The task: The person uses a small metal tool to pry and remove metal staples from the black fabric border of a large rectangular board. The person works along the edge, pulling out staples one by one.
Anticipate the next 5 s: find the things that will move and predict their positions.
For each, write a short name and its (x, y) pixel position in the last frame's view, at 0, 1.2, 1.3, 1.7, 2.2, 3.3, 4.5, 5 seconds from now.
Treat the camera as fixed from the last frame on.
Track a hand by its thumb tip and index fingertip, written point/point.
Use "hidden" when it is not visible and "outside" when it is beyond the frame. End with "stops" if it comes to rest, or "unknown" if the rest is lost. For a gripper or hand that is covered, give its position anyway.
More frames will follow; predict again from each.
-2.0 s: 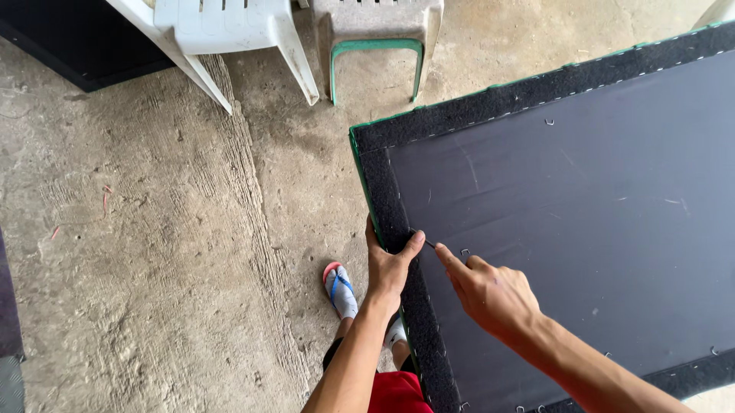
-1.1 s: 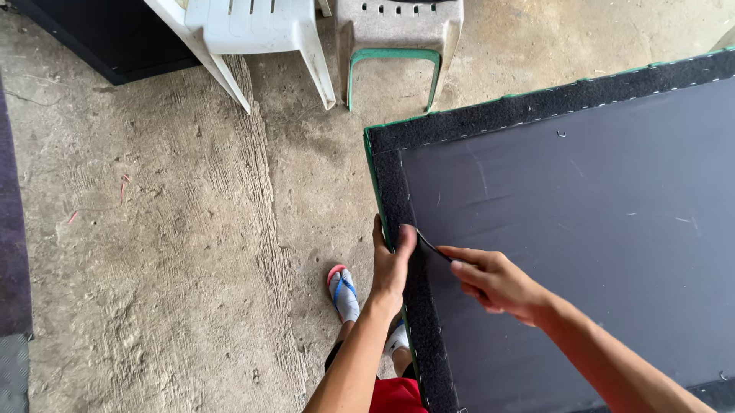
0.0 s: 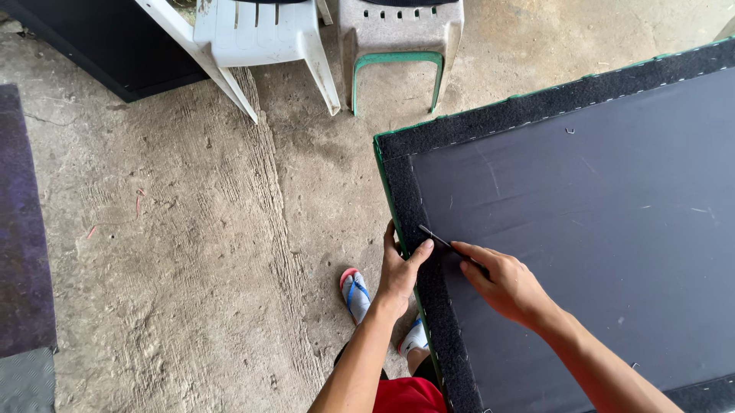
small metal prying tool with dark handle: (452, 249) (438, 248) (437, 246) (443, 255) (445, 250) (441, 250) (446, 255) (463, 249)
left hand: (432, 244)/(397, 221) (426, 220)/(399, 207) (426, 220)/(400, 208) (429, 228)/(417, 224) (431, 225)/(409, 217) (427, 228)/(401, 217) (424, 225)/(402, 220) (390, 222)/(393, 223)
right hand: (462, 263)/(453, 240) (443, 267)/(436, 238) (448, 268)/(436, 234) (447, 274)/(439, 243) (451, 270)/(440, 243) (445, 269)/(436, 244) (451, 240)/(455, 266) (463, 254)/(471, 253)

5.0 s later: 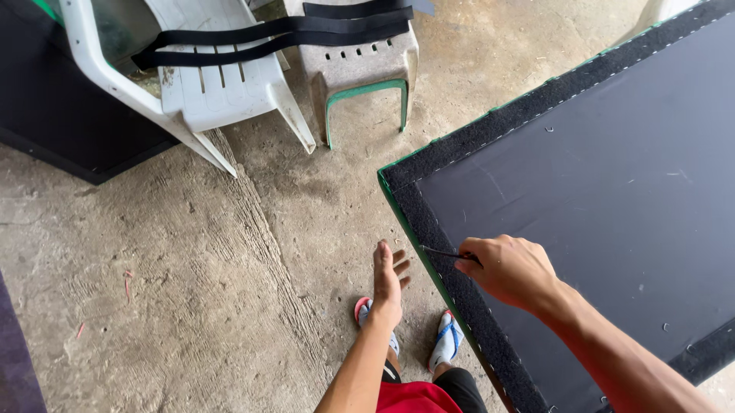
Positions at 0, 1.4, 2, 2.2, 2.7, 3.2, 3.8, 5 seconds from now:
small metal prying tool with dark handle: (457, 256) (458, 191) (479, 207) (483, 217) (491, 237) (501, 232) (491, 229) (505, 236)
left hand: (382, 241)/(384, 239) (412, 153)/(411, 153) (478, 152)/(477, 147) (483, 159)/(482, 158) (478, 181)/(475, 186) (484, 188)/(484, 192) (489, 186)/(488, 190) (486, 194)/(488, 197)
right hand: (458, 262)/(465, 258) (453, 193)/(463, 190) (464, 207)/(480, 210) (468, 219)/(482, 223) (478, 241)/(486, 241) (481, 232)/(480, 236) (469, 226)/(488, 233) (475, 226)/(504, 239)

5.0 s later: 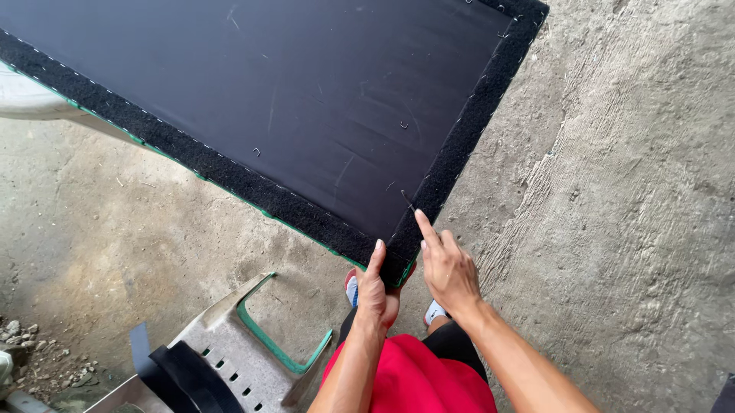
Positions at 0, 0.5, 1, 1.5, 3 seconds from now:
small metal prying tool with dark handle: (416, 211) (451, 244) (448, 244) (445, 242) (468, 250)
left hand: (381, 246)/(375, 234) (376, 244)/(370, 233) (376, 239)/(375, 232) (375, 237)/(371, 230) (393, 234)/(394, 228)
right hand: (423, 244)/(419, 211) (457, 265)/(455, 238) (455, 270)/(451, 242) (450, 266)/(446, 240) (466, 247)/(455, 243)

